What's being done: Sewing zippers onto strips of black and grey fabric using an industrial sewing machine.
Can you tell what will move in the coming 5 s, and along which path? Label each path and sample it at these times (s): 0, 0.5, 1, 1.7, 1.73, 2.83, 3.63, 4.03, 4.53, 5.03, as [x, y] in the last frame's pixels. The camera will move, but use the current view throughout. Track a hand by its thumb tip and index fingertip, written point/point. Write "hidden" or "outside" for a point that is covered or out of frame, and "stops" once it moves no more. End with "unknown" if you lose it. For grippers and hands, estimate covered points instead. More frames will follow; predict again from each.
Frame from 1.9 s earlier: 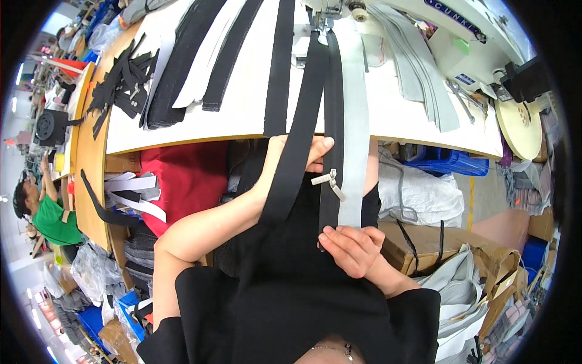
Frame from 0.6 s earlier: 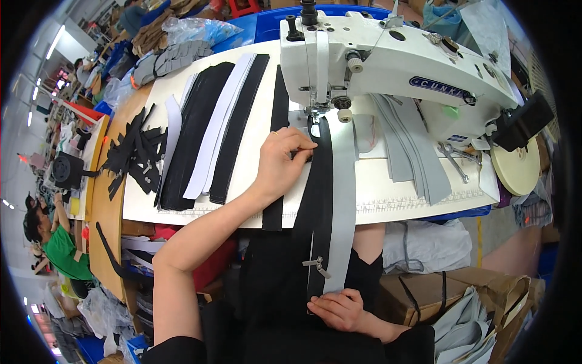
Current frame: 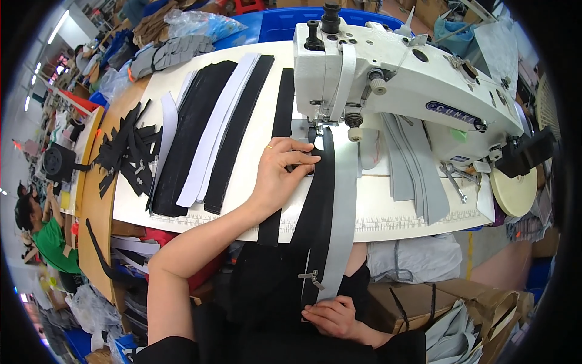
zipper with black and grey fabric strips: [324, 211] [321, 198] [324, 180] [326, 160] [327, 160] [328, 157] [326, 144] stops
left hand: [308, 168]/[317, 159] [308, 165]/[314, 153] [308, 167]/[317, 154] [306, 174]/[318, 154] [308, 180]/[319, 155] [309, 165]/[315, 155] [307, 166]/[316, 154] stops
right hand: [309, 317]/[304, 311] [307, 303]/[305, 297] [305, 288]/[305, 282] [311, 263]/[308, 254] [310, 263]/[308, 254] [321, 261]/[318, 255] [319, 220]/[321, 208] [320, 210]/[322, 197] [321, 199]/[326, 188] [333, 197]/[331, 187]

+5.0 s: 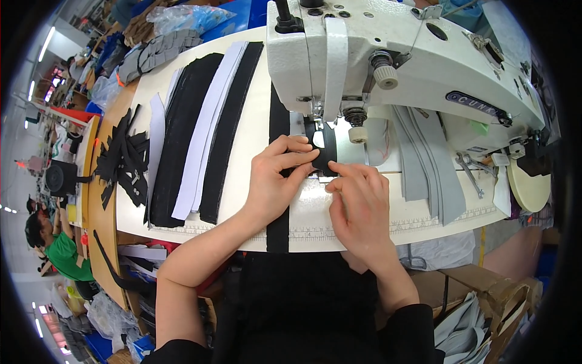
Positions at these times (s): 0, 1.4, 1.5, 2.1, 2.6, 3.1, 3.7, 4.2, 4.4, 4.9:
zipper with black and grey fabric strips: [329, 134] [282, 128] [280, 127] [301, 51] [295, 51] [293, 40] hidden hidden hidden hidden
grey fabric strip: [437, 165] [437, 165] [437, 165] [437, 165] [437, 165] [437, 165] [433, 149] [385, 170] [345, 213] [338, 231]
grey fabric strip: hidden hidden hidden hidden hidden hidden hidden hidden [427, 139] [413, 169]
left hand: [308, 168]/[317, 152] [306, 165]/[308, 153] [307, 165]/[310, 153] [302, 137]/[298, 102] [298, 103]/[299, 82] [297, 74]/[284, 44] [263, 122]/[253, 105] [394, 184]/[398, 184] [374, 180]/[370, 167] [348, 206]/[348, 192]
right hand: [339, 198]/[336, 189] [334, 197]/[329, 192] [337, 199]/[331, 192] [356, 198]/[346, 194] [359, 199]/[350, 194] [363, 198]/[354, 182] [443, 181]/[446, 177] [346, 256]/[361, 259] [302, 307]/[320, 301] [361, 228]/[375, 209]

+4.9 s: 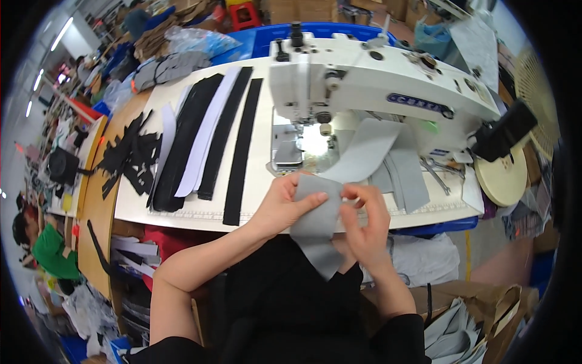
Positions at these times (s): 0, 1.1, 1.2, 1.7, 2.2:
grey fabric strip: [316, 218] [313, 236] [315, 235] [320, 226] [326, 228]
grey fabric strip: [366, 150] [391, 150] [396, 149] [376, 158] [376, 158]
left hand: [323, 194]/[324, 186] [332, 218]/[335, 213] [333, 218]/[336, 212] [311, 188]/[306, 177] [148, 146]/[143, 143]
right hand: [334, 211]/[345, 194] [403, 131]/[404, 116] [408, 124]/[412, 107] [336, 191]/[341, 193] [335, 192]/[341, 197]

